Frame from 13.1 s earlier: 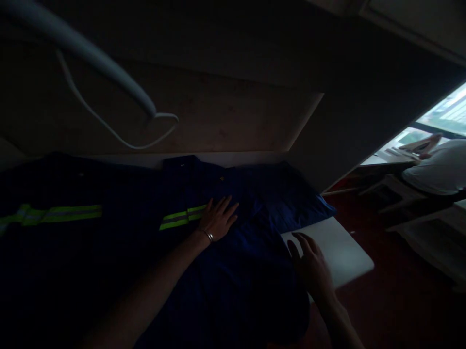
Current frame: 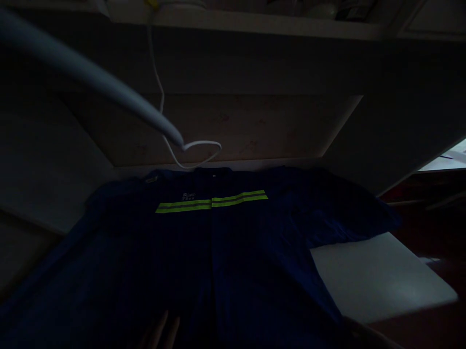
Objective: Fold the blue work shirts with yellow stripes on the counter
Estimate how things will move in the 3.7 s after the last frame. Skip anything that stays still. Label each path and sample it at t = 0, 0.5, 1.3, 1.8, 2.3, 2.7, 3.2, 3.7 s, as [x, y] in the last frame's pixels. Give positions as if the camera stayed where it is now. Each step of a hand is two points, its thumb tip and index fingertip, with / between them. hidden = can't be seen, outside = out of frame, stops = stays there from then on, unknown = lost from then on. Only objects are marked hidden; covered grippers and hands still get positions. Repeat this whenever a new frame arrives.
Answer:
navy work shirt with wide yellow stripes: [215, 254] [215, 254] [210, 237] [232, 247] [222, 250] [209, 251] [197, 255] [205, 256]
right hand: [334, 307]/[321, 298] [322, 210]/[318, 209] [287, 183]/[287, 184] [253, 190]/[248, 190] [254, 202]/[253, 194] [249, 186]/[250, 179] [237, 232]/[231, 221] [270, 272]/[265, 257]

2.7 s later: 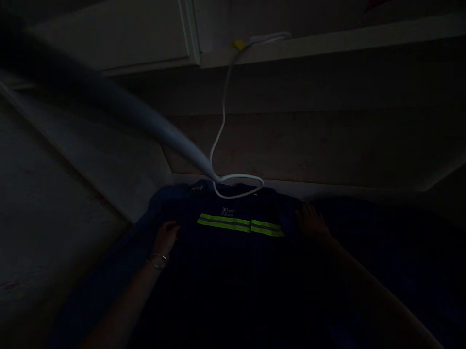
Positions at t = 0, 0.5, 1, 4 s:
navy work shirt with wide yellow stripes: [240, 276] [230, 281] [237, 283] [258, 267]
right hand: [297, 213]/[298, 204] [281, 274]/[273, 255] outside/[319, 324] [370, 257]/[367, 265]

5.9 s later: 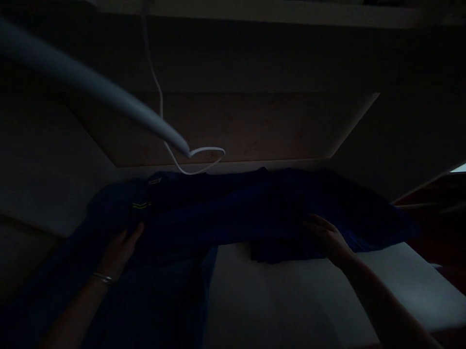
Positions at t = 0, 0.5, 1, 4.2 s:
navy work shirt with wide yellow stripes: [229, 213] [229, 238] [230, 234] [328, 202]
left hand: [145, 224]/[143, 229] [138, 241]/[142, 244] [166, 207]/[160, 205] [254, 198]/[250, 198]
right hand: [303, 223]/[301, 216] [312, 226]/[311, 225] unknown

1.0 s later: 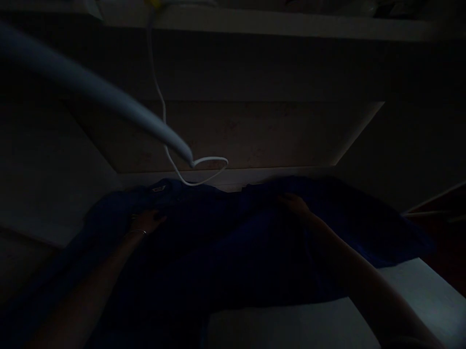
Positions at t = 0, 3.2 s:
navy work shirt with wide yellow stripes: [233, 247] [339, 218]
left hand: [166, 215]/[160, 213] [257, 208]/[253, 207]

